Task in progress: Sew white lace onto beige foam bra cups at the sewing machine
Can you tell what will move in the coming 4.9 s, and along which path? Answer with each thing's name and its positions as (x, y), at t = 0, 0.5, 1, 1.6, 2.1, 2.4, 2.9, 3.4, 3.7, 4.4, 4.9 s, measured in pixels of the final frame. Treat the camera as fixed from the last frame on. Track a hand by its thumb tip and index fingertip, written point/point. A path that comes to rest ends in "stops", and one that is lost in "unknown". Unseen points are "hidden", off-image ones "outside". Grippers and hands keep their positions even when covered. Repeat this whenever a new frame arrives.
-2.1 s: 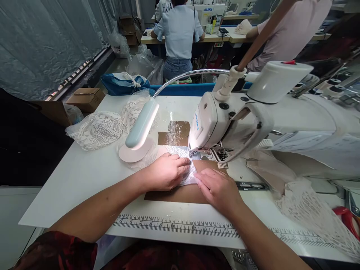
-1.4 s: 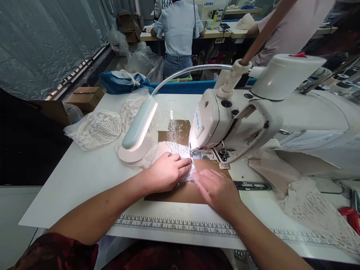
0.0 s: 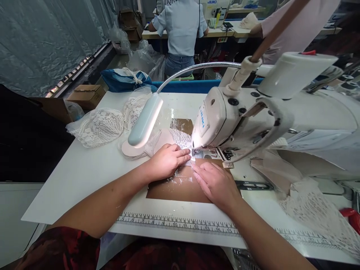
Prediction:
beige foam bra cup with white lace: (175, 144) (174, 139) (168, 141) (176, 184) (175, 183) (179, 196) (186, 199) stops
black thread snips: (253, 185) (253, 185) (253, 185) (238, 185) (241, 179) (215, 181) (204, 172) (206, 173) stops
left hand: (181, 162)/(191, 157) (178, 156)/(187, 151) (172, 152)/(177, 151) (174, 208)/(182, 214) (172, 166)/(172, 144) (180, 176)/(184, 158) (172, 175)/(179, 165) (170, 176)/(163, 175) (169, 175)/(172, 174) (175, 177)/(169, 176) (178, 173)/(176, 175)
right hand: (197, 172)/(192, 168) (196, 173)/(192, 165) (206, 181)/(197, 170) (255, 193)/(238, 181) (246, 189)/(234, 175) (203, 185)/(199, 175) (195, 175)/(193, 175) (197, 174)/(193, 169) (200, 173)/(195, 166) (198, 173)/(195, 171) (198, 174)/(194, 171)

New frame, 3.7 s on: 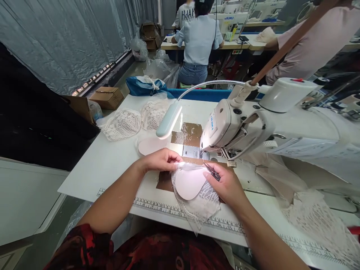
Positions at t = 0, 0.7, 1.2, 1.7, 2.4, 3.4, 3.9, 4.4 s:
beige foam bra cup with white lace: (194, 191) (193, 191) (193, 192) (192, 191) (191, 193) (189, 197) (191, 192) (192, 193)
black thread snips: (213, 173) (213, 172) (212, 173) (205, 171) (197, 171) (205, 175) (198, 170) (199, 170)
left hand: (179, 169)/(181, 169) (184, 171)/(178, 170) (187, 168)/(184, 171) (188, 169)/(186, 172) (190, 171)/(190, 175) (194, 178)/(191, 175) (193, 169)/(193, 173) (195, 169)/(192, 176)
right hand: (206, 171)/(202, 166) (205, 171)/(202, 170) (205, 172)/(201, 169) (206, 175)/(202, 161) (198, 175)/(196, 162) (198, 173)/(198, 158) (200, 175)/(197, 162) (200, 173)/(199, 161)

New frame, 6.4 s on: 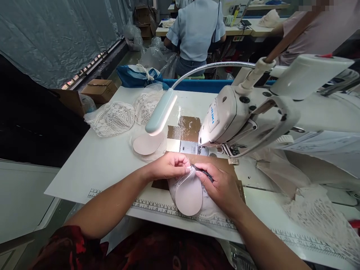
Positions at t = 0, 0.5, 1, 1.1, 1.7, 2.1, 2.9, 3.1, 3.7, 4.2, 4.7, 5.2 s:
beige foam bra cup with white lace: (192, 196) (192, 198) (190, 197) (189, 197) (183, 193) (181, 191) (179, 190) (187, 187) (181, 191) (184, 181) (184, 177) (182, 174)
black thread snips: (204, 173) (204, 175) (205, 174) (206, 173) (205, 172) (199, 165) (192, 164) (215, 163) (241, 175) stops
left hand: (194, 171)/(188, 171) (193, 173)/(185, 170) (187, 167)/(185, 163) (187, 171)/(184, 171) (187, 162)/(179, 166) (186, 158)/(177, 164) (179, 146)/(177, 154) (180, 164)/(180, 156) (177, 161)/(172, 162) (196, 157)/(188, 156) (191, 149)/(193, 147) (192, 162)/(196, 152)
right hand: (199, 172)/(195, 166) (194, 174)/(195, 170) (196, 173)/(196, 177) (195, 173)/(196, 175) (196, 175)/(193, 169) (190, 167)/(187, 164) (181, 167)/(178, 165) (206, 166)/(205, 160) (200, 174)/(203, 185) (205, 167)/(213, 179) (205, 167)/(200, 166) (203, 164)/(199, 159)

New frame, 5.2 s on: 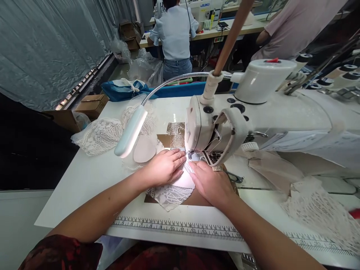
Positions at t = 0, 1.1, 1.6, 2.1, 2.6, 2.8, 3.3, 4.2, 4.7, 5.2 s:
beige foam bra cup with white lace: (174, 184) (176, 178) (172, 175) (171, 175) (173, 173) (174, 172) (175, 173) (174, 171) (175, 172) (178, 174)
left hand: (183, 170)/(186, 158) (184, 161)/(181, 167) (167, 167)/(158, 170) (166, 166)/(164, 166) (174, 168)/(174, 164) (175, 167)/(176, 164) (175, 167)/(175, 167) (172, 164)/(178, 157) (179, 162)/(183, 158) (182, 170)/(189, 164)
right hand: (194, 171)/(190, 165) (202, 174)/(193, 175) (200, 174)/(194, 177) (192, 178)/(189, 175) (194, 178)/(190, 176) (200, 174)/(194, 172) (201, 175)/(190, 166) (204, 174)/(194, 171) (194, 182)/(187, 177) (198, 174)/(191, 170)

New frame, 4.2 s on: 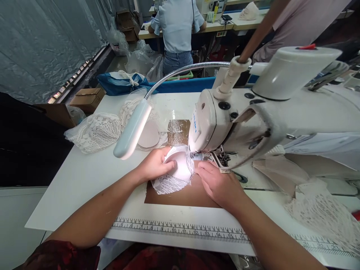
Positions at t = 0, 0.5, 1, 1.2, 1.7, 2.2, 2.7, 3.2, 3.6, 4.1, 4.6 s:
beige foam bra cup with white lace: (176, 170) (177, 172) (180, 174) (177, 170) (174, 168) (174, 170) (175, 169) (175, 166) (176, 166) (176, 165) (175, 163)
left hand: (174, 163)/(180, 156) (182, 162)/(185, 157) (184, 170)/(191, 164) (177, 159)/(178, 151) (174, 158)/(171, 149) (175, 168)/(171, 168) (174, 168)/(173, 167) (176, 165)/(174, 164) (176, 165)/(174, 164) (176, 165)/(174, 164) (175, 162)/(174, 161)
right hand: (207, 174)/(196, 171) (196, 182)/(189, 177) (200, 174)/(193, 169) (196, 178)/(189, 175) (195, 181)/(189, 177) (200, 175)/(191, 170) (205, 174)/(191, 166) (205, 169)/(193, 160) stops

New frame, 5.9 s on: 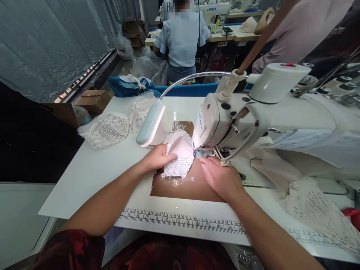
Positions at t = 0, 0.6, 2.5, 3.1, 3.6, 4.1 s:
beige foam bra cup with white lace: (180, 154) (179, 190) (187, 202) (188, 206) (193, 200) (188, 208)
black thread snips: (242, 176) (219, 167) (197, 176) (197, 178) (204, 172) (205, 177)
left hand: (177, 157)/(173, 157) (168, 205)/(166, 214) (195, 180)/(194, 180) (195, 185)/(194, 182) (174, 170)/(172, 166) (192, 182)/(187, 183)
right hand: (207, 164)/(201, 160) (223, 171)/(221, 169) (196, 176)/(193, 177) (190, 180)/(188, 167) (200, 180)/(203, 181) (200, 178)/(194, 174)

